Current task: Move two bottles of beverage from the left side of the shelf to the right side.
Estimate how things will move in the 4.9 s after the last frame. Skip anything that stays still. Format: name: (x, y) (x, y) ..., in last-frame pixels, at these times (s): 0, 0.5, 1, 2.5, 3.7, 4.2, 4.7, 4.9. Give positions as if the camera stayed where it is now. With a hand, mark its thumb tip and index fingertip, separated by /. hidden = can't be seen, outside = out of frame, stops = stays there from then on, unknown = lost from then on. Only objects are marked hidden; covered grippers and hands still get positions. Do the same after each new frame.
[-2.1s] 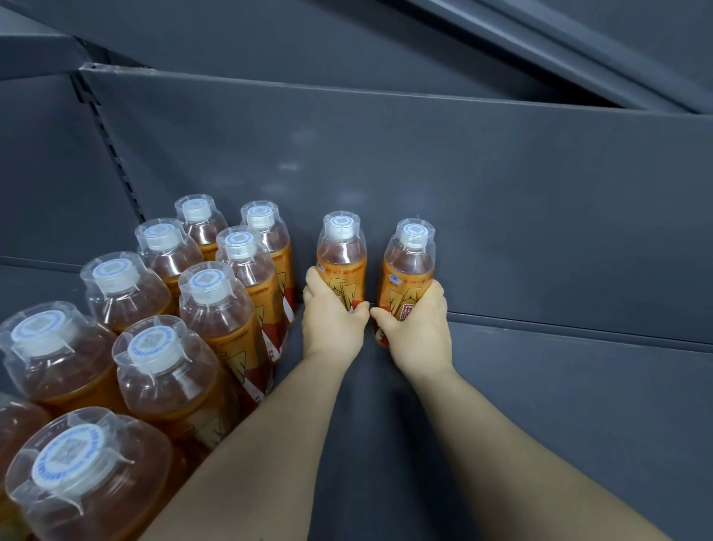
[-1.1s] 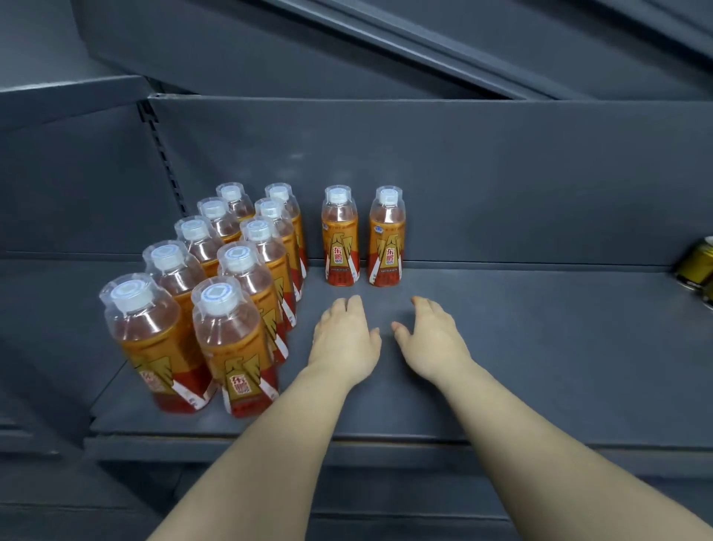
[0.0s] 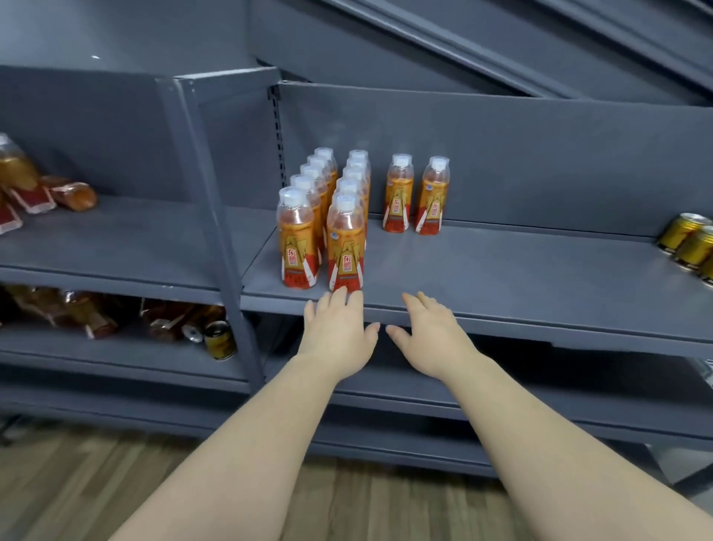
left hand: (377, 319)/(361, 296) (253, 345)/(236, 328) (71, 323)/(58, 306) outside outside outside outside outside
right hand: (388, 323)/(406, 290) (260, 351)/(275, 314) (86, 325)/(113, 297) outside/(8, 200) outside/(8, 183) outside/(7, 190) outside/(7, 189) outside/(25, 188)

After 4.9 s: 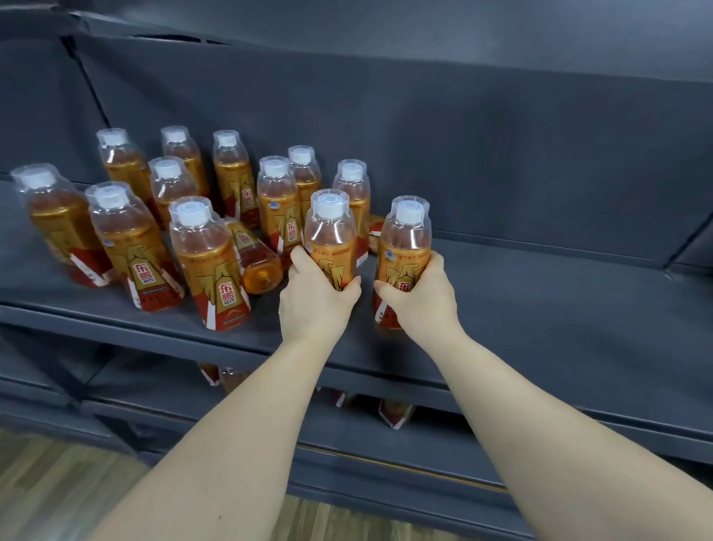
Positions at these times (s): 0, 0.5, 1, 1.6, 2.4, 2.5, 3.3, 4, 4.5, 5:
orange drink bottle with white cap: (331, 248) (504, 301) outside outside outside outside outside outside outside outside
orange drink bottle with white cap: (402, 262) (597, 337) outside outside outside outside outside outside outside outside
left hand: (359, 273)/(303, 248) (538, 337)/(477, 297) outside outside outside outside outside outside outside outside
right hand: (377, 279)/(413, 251) (551, 349)/(601, 325) outside outside outside outside outside outside outside outside

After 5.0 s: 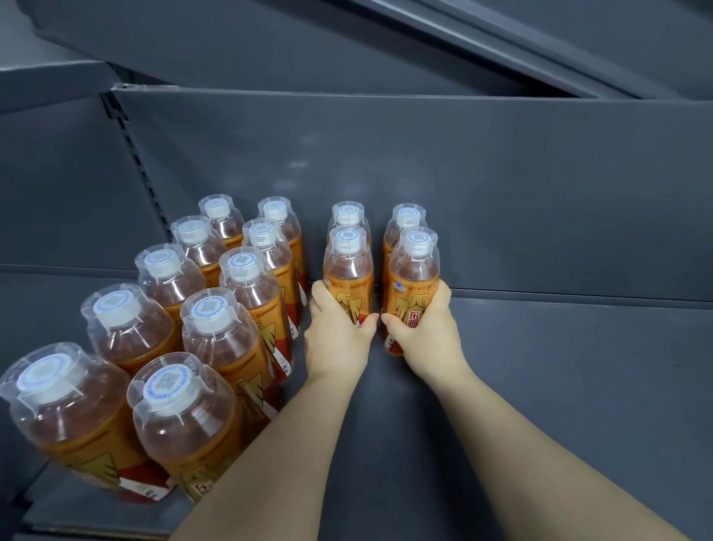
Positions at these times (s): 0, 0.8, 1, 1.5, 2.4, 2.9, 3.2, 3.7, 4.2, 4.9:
left hand: (373, 312)/(321, 280) (373, 311)/(321, 282) (373, 311)/(322, 280) (376, 328)/(309, 286) (392, 480)/(360, 403) outside outside outside outside outside
right hand: (385, 314)/(421, 282) (380, 313)/(417, 284) (379, 313)/(416, 285) (391, 338)/(449, 296) (405, 457)/(422, 402) outside outside outside outside outside

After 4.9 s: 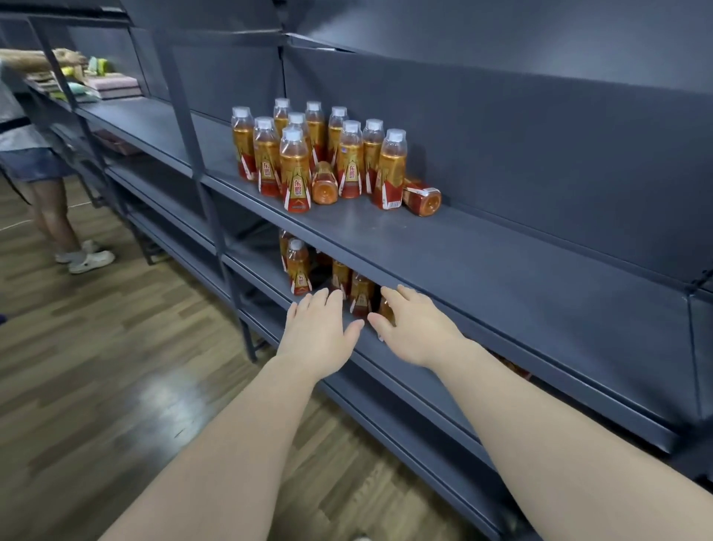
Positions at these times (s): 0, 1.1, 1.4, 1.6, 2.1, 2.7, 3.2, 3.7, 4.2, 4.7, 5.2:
orange drink bottle with white cap: (390, 170) (390, 170) (390, 170) (394, 166) (394, 166) (410, 170) (411, 172) (412, 173) (413, 173) (417, 170) (478, 201)
orange drink bottle with white cap: (419, 197) (419, 197) (419, 197) (414, 191) (417, 194) (455, 188) (459, 197) (460, 192) (460, 193) (462, 194) (529, 231)
left hand: (361, 316)/(340, 290) (386, 202)/(375, 184) (394, 191)/(376, 166) (399, 187)/(378, 160) (400, 183)/(384, 166) (417, 188)/(396, 171) (417, 194)/(395, 173) (417, 194)/(395, 173) (421, 193)/(397, 178) (427, 188)/(405, 176) (485, 224)/(461, 204)
right hand: (372, 310)/(384, 285) (402, 197)/(414, 184) (407, 195)/(422, 177) (405, 195)/(421, 173) (405, 195)/(421, 176) (437, 194)/(466, 181) (438, 207)/(466, 193) (433, 189)/(465, 187) (434, 191)/(465, 187) (438, 189)/(468, 187) (496, 224)/(536, 225)

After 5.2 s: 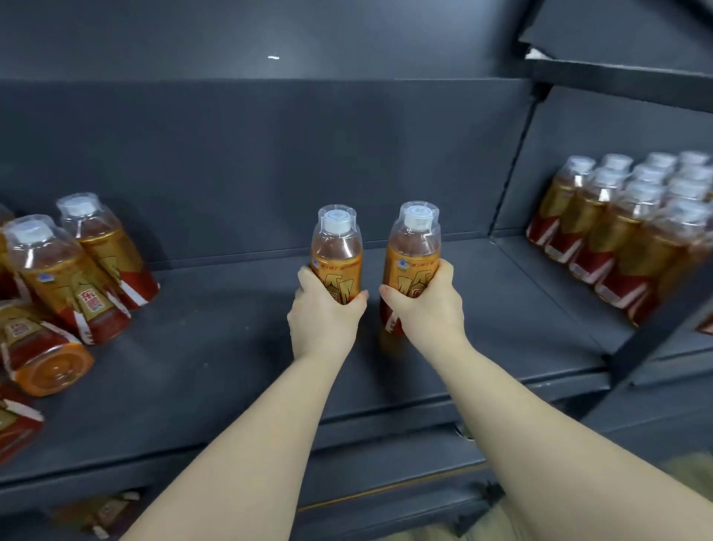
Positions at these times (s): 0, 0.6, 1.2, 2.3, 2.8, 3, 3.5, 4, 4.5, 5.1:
orange drink bottle with white cap: (336, 260) (613, 368) outside outside outside outside outside (709, 227) (687, 222) (686, 222)
orange drink bottle with white cap: (410, 268) (709, 400) outside outside outside outside outside outside outside outside
left hand: (366, 285)/(317, 271) (659, 409)/(578, 375) outside outside outside outside outside/(687, 232) outside/(683, 232) (705, 248)/(664, 229) (704, 248)/(662, 230)
right hand: (383, 282)/(423, 263) (670, 412)/outside outside outside outside outside outside outside outside (712, 243)/outside

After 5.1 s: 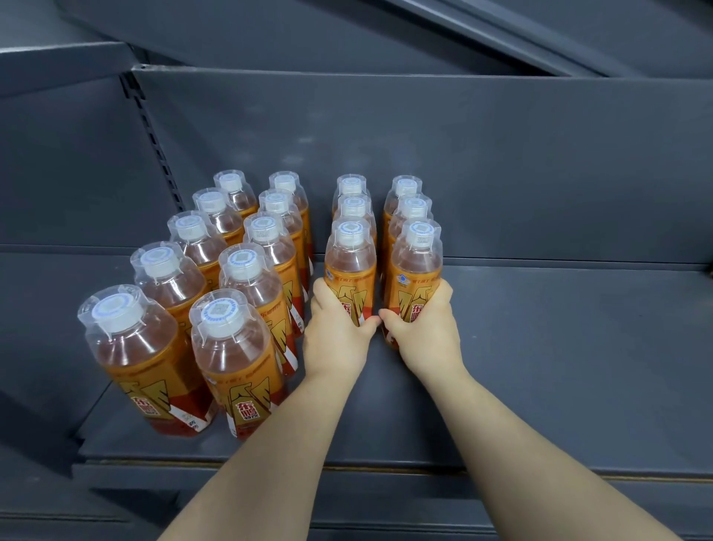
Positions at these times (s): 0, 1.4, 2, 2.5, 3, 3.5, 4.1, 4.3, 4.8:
left hand: (377, 313)/(324, 280) (382, 437)/(349, 377) outside outside outside outside outside outside outside
right hand: (382, 309)/(421, 284) (398, 435)/(416, 384) outside outside outside outside outside outside outside

